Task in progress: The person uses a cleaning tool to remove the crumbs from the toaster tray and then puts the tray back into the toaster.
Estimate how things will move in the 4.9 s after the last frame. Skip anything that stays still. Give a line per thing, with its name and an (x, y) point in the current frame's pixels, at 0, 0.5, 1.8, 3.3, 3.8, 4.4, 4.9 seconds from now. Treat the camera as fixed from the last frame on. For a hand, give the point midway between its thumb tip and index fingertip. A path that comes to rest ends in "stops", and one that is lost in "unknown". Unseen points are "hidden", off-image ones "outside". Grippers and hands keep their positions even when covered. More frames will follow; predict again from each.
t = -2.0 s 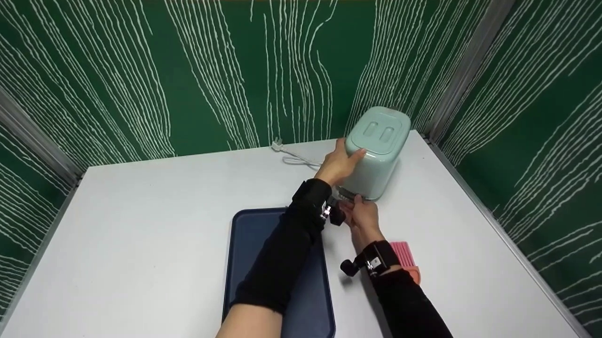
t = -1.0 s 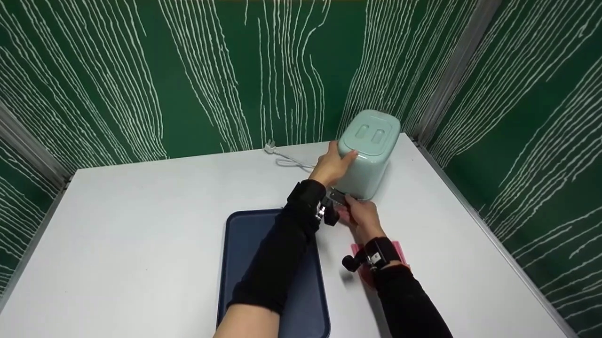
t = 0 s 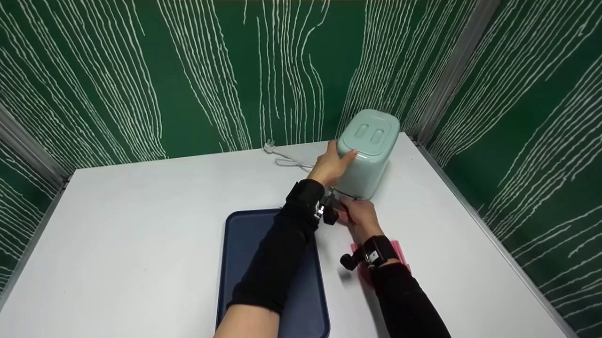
metal toaster crumb tray: (338, 198) (340, 198) (341, 203) (340, 209) (339, 212) (338, 217) (337, 220)
right hand: (353, 201) (350, 203) (345, 212) (343, 227) (343, 228) (344, 233) (344, 236)

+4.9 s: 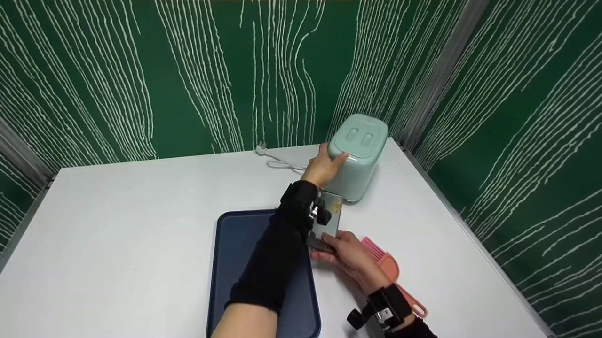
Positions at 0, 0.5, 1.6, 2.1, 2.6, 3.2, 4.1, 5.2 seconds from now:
metal toaster crumb tray: (328, 220) (327, 219) (321, 211) (311, 211) (296, 215) (274, 221) (266, 226) (259, 229)
left hand: (349, 146) (343, 152) (316, 187) (310, 214) (304, 229) (289, 233) (277, 238) (267, 237)
right hand: (335, 235) (335, 236) (327, 228) (318, 227) (303, 231) (283, 238) (279, 241) (385, 249)

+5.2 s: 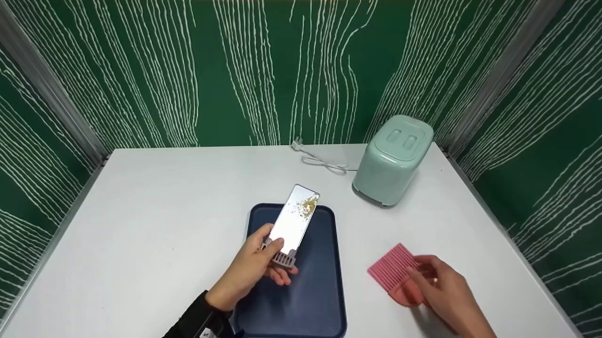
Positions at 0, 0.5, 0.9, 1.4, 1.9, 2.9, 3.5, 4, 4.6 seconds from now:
metal toaster crumb tray: (293, 224) (291, 224) (290, 223) (290, 224) (289, 224) (290, 226) (292, 236) (284, 247) (270, 260)
pink and orange hand brush: (404, 279) (404, 279) (408, 280) (407, 280) (407, 280) (416, 263) (394, 232) (342, 219) (295, 226)
left hand: (299, 233) (297, 234) (296, 233) (296, 233) (296, 233) (295, 235) (294, 243) (289, 252) (283, 249)
right hand: (421, 259) (439, 285) (436, 297) (434, 299) (436, 300) (436, 279) (413, 246) (365, 236) (322, 239)

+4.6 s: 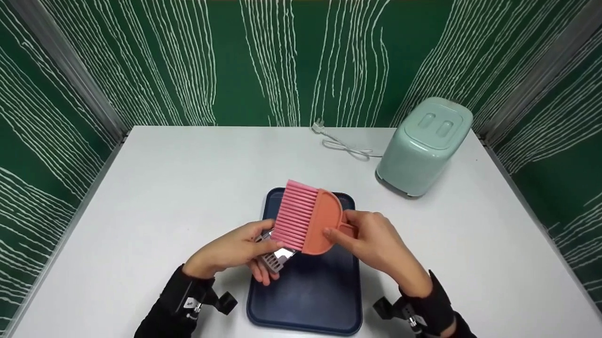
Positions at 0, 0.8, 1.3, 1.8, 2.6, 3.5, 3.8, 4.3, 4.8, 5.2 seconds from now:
metal toaster crumb tray: (286, 250) (278, 238) (278, 234) (279, 230) stops
pink and orange hand brush: (314, 221) (315, 222) (320, 218) (328, 214) (335, 212) (339, 197) (331, 199) (338, 199) (342, 201) (346, 198)
left hand: (299, 239) (294, 234) (290, 239) (289, 241) (283, 240) stops
right hand: (342, 231) (344, 231) (350, 229) (358, 227) (365, 223) (370, 215) (362, 216) (368, 216) (373, 215) (376, 215)

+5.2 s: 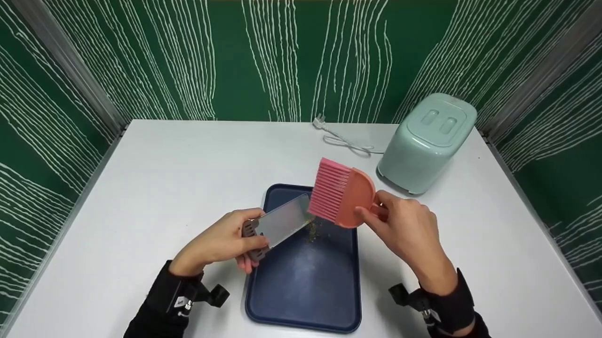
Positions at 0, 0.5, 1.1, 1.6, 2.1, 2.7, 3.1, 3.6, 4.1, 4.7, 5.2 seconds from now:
metal toaster crumb tray: (281, 224) (269, 232) (273, 230) (277, 228) (279, 227) stops
pink and orange hand brush: (347, 195) (313, 221) (314, 224) (321, 218) (327, 212) (337, 200) (333, 197) (332, 209) (337, 203) (333, 209) (339, 204)
right hand: (377, 213) (351, 232) (355, 234) (360, 229) (367, 223) (373, 213) (370, 211) (372, 220) (375, 215) (371, 221) (378, 217)

